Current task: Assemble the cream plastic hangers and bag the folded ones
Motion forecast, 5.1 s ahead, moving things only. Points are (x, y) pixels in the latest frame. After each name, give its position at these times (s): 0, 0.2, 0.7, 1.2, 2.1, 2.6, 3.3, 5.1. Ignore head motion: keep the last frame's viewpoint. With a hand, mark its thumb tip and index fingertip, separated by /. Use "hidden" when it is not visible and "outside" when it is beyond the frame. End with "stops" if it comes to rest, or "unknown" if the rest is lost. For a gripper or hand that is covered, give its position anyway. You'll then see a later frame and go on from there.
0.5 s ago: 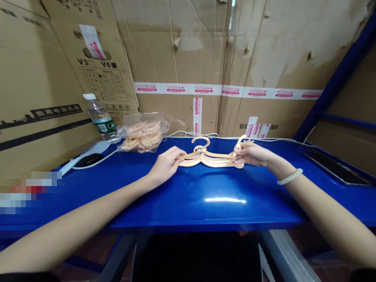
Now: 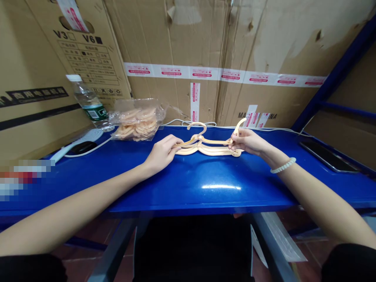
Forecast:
cream plastic hanger: (200, 138) (199, 138) (196, 130) (201, 146) (199, 147) (200, 144) (207, 133) (205, 133)
stack of cream plastic hangers: (200, 149) (200, 149) (200, 149) (200, 149) (199, 153) (199, 150) (207, 137) (204, 138)
small curved cream hanger end piece: (237, 128) (238, 127) (250, 117) (247, 148) (245, 148) (244, 148) (242, 135) (242, 136)
left hand: (180, 145)/(183, 146) (180, 145)/(184, 146) (183, 146)/(184, 141) (178, 152)/(180, 153) (179, 154)/(183, 152) (185, 156)/(186, 145) (198, 141)/(196, 133) (218, 173)/(217, 168)
right hand: (227, 138)/(234, 137) (226, 135)/(233, 135) (235, 125)/(237, 123) (251, 148)/(250, 146) (221, 153)/(217, 145) (207, 166)/(208, 146) (212, 146)/(213, 134) (204, 171)/(203, 170)

